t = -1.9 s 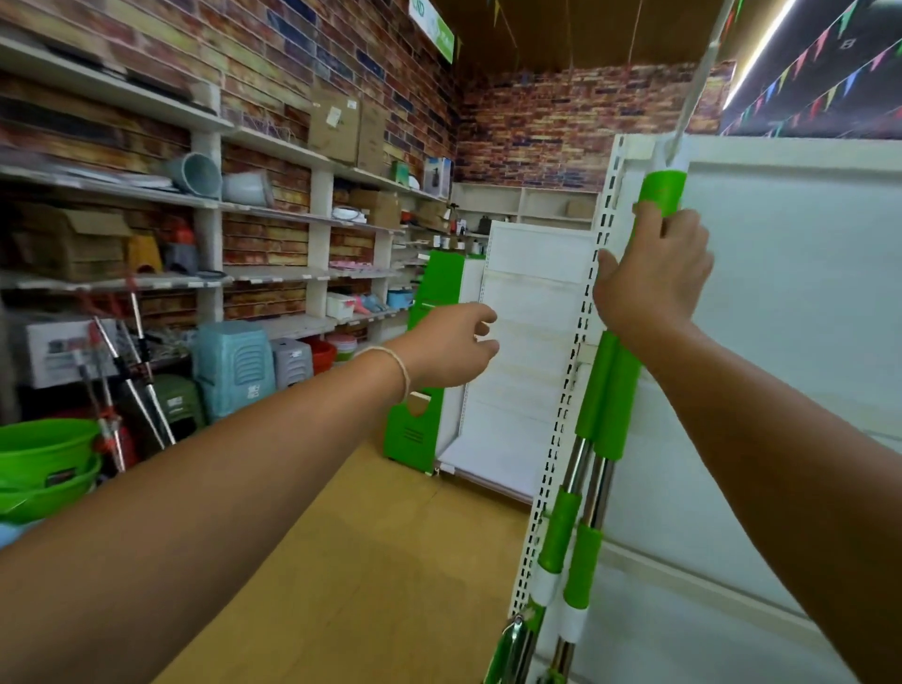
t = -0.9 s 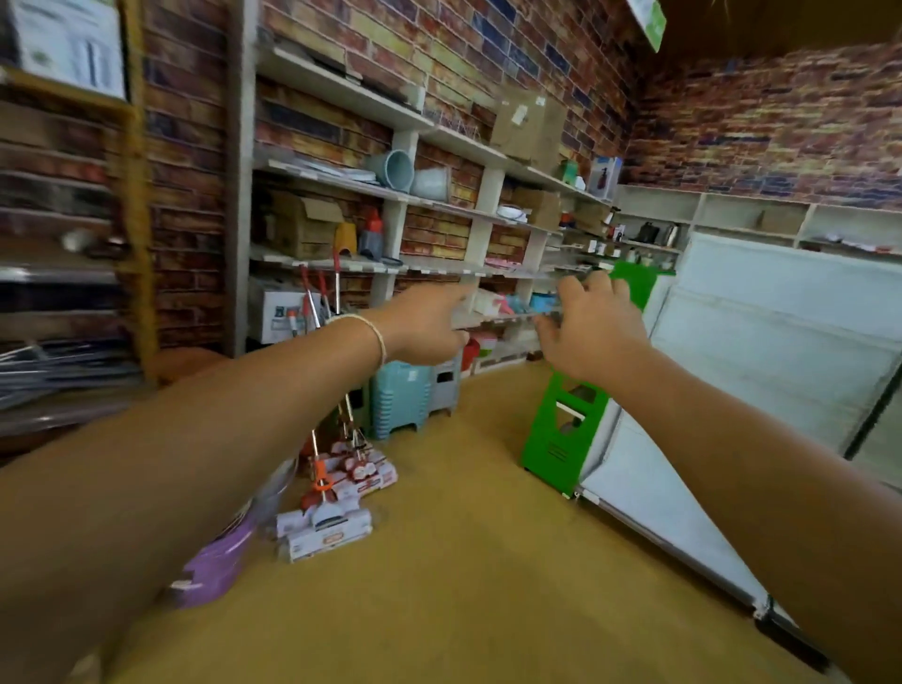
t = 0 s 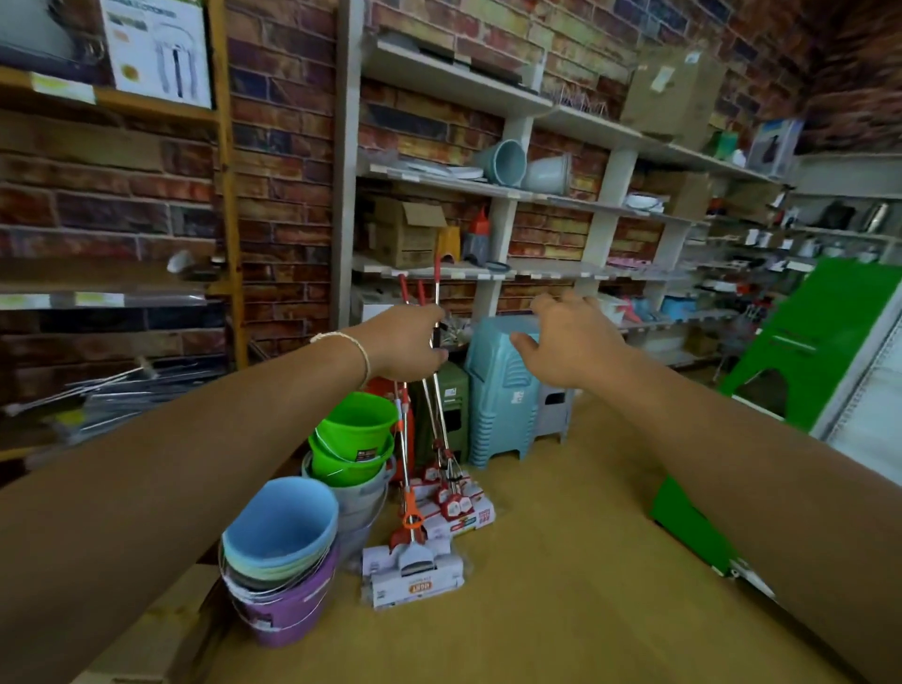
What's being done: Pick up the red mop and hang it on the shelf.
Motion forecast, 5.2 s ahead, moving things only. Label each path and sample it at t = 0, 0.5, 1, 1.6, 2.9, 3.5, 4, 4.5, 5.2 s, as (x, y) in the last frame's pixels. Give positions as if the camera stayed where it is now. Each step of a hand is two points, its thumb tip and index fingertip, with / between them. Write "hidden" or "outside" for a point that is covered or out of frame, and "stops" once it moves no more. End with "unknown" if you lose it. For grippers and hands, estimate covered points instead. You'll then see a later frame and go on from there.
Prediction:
left hand: (449, 350)/(441, 312) (482, 328)/(479, 302) (471, 304)/(470, 295) (515, 303)/(514, 291) (531, 277)/(528, 273) (488, 277)/(483, 275) (458, 296)/(450, 294) (447, 312)/(440, 310) (426, 326)/(423, 327)
right hand: (511, 333)/(539, 316) (526, 311)/(544, 294) (507, 291)/(526, 284) (540, 293)/(553, 289) (554, 271)/(560, 267) (503, 270)/(507, 268) (469, 288)/(473, 286) (448, 305)/(444, 305) (427, 315)/(421, 313)

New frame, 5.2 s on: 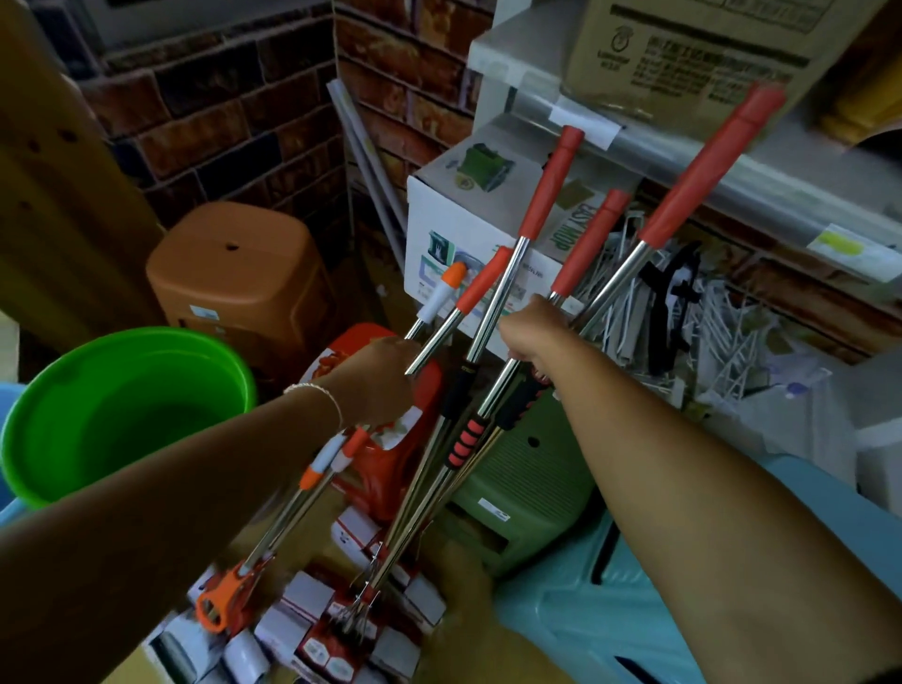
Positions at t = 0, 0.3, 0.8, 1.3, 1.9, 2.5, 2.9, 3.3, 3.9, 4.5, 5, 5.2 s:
red mop with striped foam grip: (467, 441) (471, 441) (456, 458) (423, 510) (401, 572) (361, 654) outside outside outside outside hidden hidden
left hand: (403, 373)/(416, 362) (383, 385)/(399, 347) (402, 384)/(409, 378) (457, 480)/(445, 451) (459, 585)/(444, 565) outside outside outside unknown
right hand: (512, 326)/(532, 301) (515, 329)/(533, 300) (493, 357)/(519, 308) (482, 441)/(471, 381) (471, 507)/(472, 507) outside outside unknown

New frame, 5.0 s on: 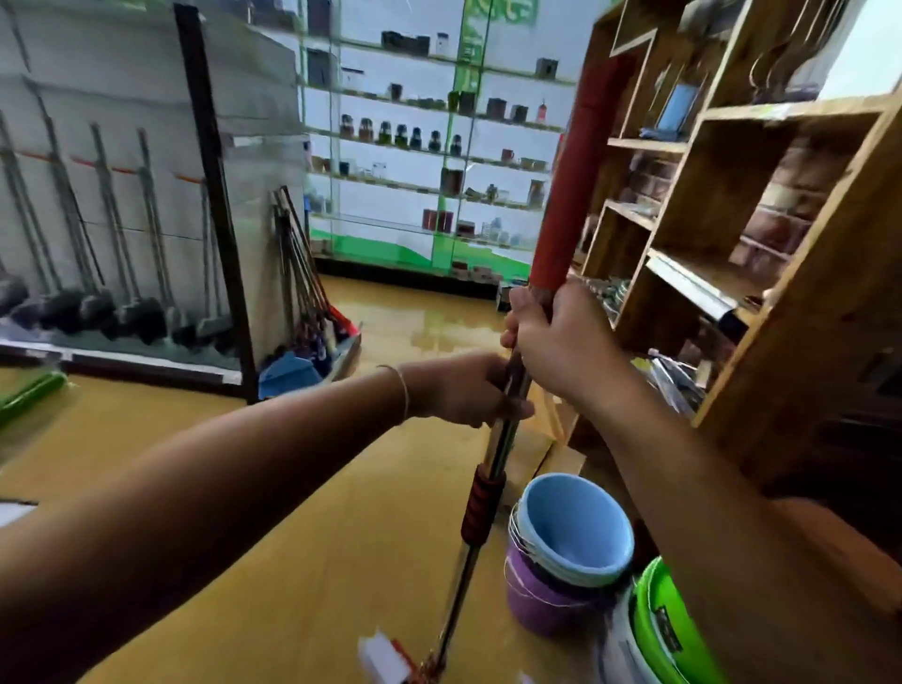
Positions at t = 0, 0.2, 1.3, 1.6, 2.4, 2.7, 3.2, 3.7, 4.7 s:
red mop with striped foam grip: (482, 508) (462, 441) (337, 289) (298, 261) (232, 224) (204, 203) (130, 184) (71, 177) outside
left hand: (530, 404)/(515, 409) (496, 361)/(485, 368) (362, 240)/(352, 252) (322, 216)/(316, 228) (239, 188)/(233, 199) (206, 171)/(202, 186) (130, 151)/(126, 169) (50, 137)/(47, 145) outside
right hand: (508, 282)/(514, 297) (476, 261)/(478, 269) (335, 186)/(332, 186) (299, 167)/(298, 173) (213, 153)/(211, 154) (175, 126)/(176, 131) (94, 109)/(93, 109) (19, 93)/(17, 95) outside

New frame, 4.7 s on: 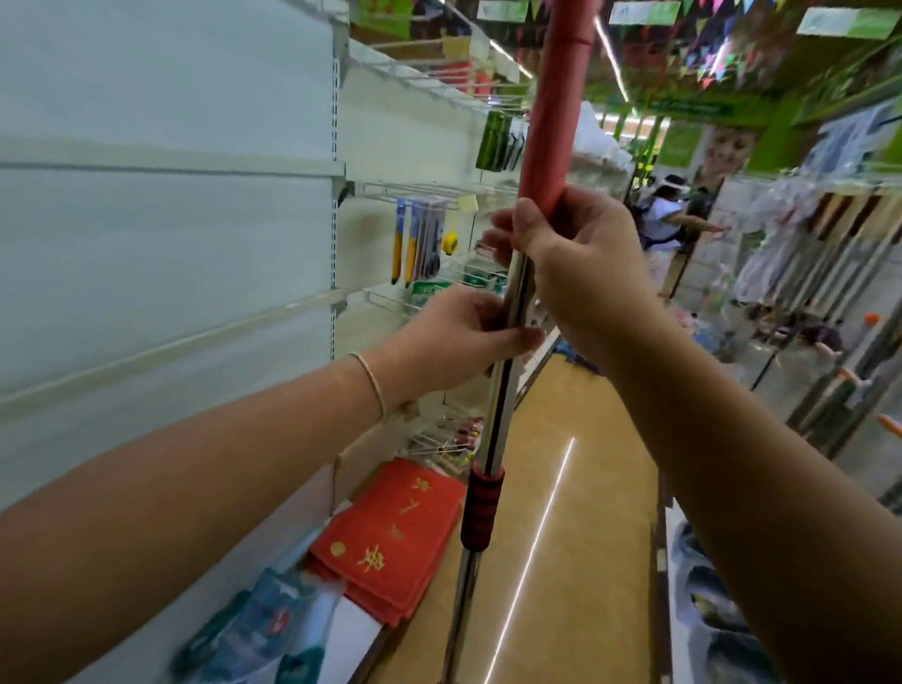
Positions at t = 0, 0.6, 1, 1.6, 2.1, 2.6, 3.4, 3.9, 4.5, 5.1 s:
red mop with striped foam grip: (481, 509) (370, 423) (338, 374) (320, 286) (289, 269) (259, 273) (282, 267) (233, 270) (188, 272) (194, 272)
left hand: (538, 332)/(530, 337) (396, 269)/(385, 284) (342, 225)/(334, 233) (298, 116)/(290, 128) (264, 86)/(260, 96) (245, 100)/(249, 103) (248, 104)/(246, 112) (190, 95)/(190, 121) (137, 85)/(142, 114) (141, 93)/(141, 118)
right hand: (515, 208)/(511, 201) (364, 155)/(358, 165) (311, 111)/(312, 123) outside/(275, 12) outside outside outside/(213, 20) outside/(153, 22) outside/(101, 11) outside/(98, 18)

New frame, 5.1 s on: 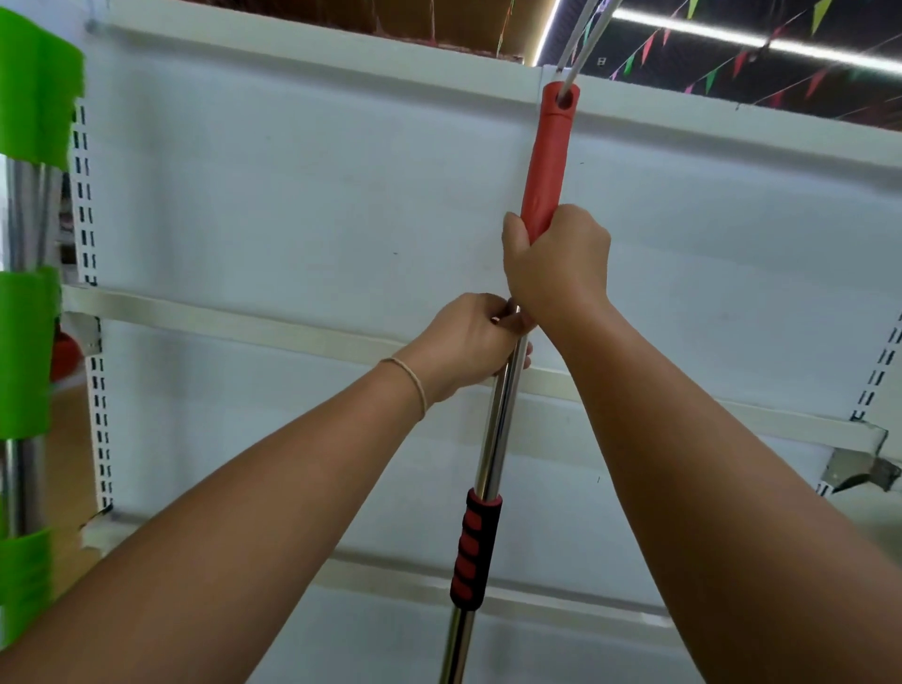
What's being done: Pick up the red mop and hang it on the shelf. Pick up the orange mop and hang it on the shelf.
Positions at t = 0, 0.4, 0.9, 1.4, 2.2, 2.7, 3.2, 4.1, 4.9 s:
red mop with striped foam grip: (475, 550) (477, 556) (461, 563) hidden hidden hidden hidden hidden hidden
left hand: (529, 309)/(523, 334) (514, 338)/(481, 393) (229, 435)/(239, 407) outside unknown
right hand: (515, 209)/(528, 232) (513, 233)/(523, 249) (423, 371)/(438, 298) outside unknown

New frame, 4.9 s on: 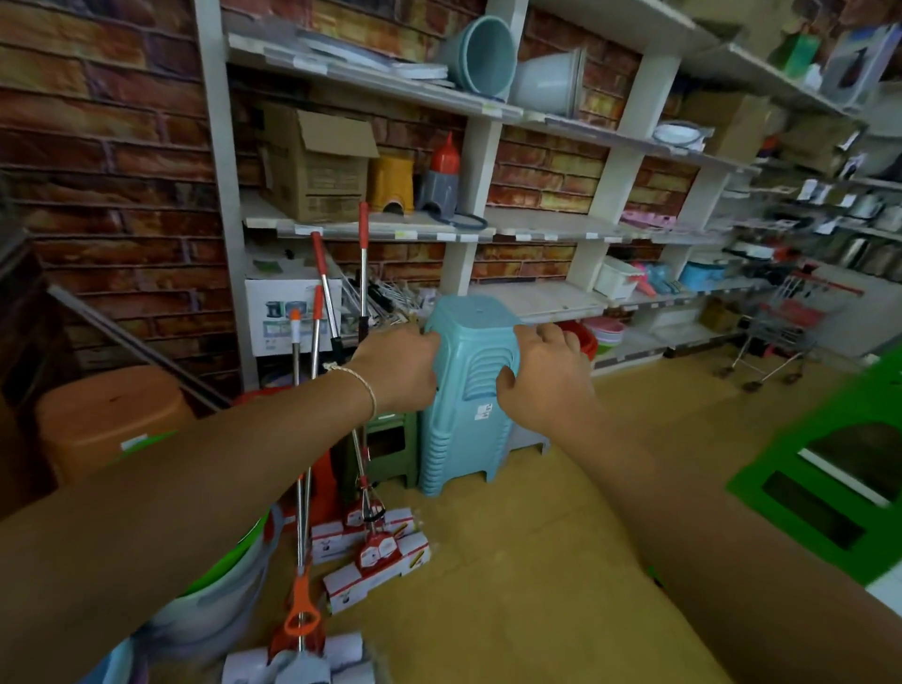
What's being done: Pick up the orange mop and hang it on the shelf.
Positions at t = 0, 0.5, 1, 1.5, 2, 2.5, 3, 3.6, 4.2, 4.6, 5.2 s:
red mop with black collar: (338, 350) (338, 350) (338, 350) (338, 350) (338, 350) (339, 357) (347, 357) (378, 382) (399, 414) (415, 419) (467, 388)
left hand: (432, 371)/(426, 351) (426, 304)/(423, 294) (367, 300)/(367, 292) (341, 311)/(337, 299) (334, 314)/(326, 296) (316, 328)/(310, 312) (325, 333)/(318, 314) (381, 346)/(378, 351) (394, 393)/(398, 397) (414, 395)/(411, 400) (468, 360)/(474, 360)
right hand: (505, 370)/(519, 337) (474, 300)/(485, 278) (413, 293)/(419, 279) (372, 297)/(372, 289) (342, 305)/(338, 299) (330, 316)/(321, 308) (340, 314)/(332, 307) (369, 317)/(379, 316) (390, 346)/(389, 344) (414, 353)/(411, 348) (466, 317)/(468, 316)

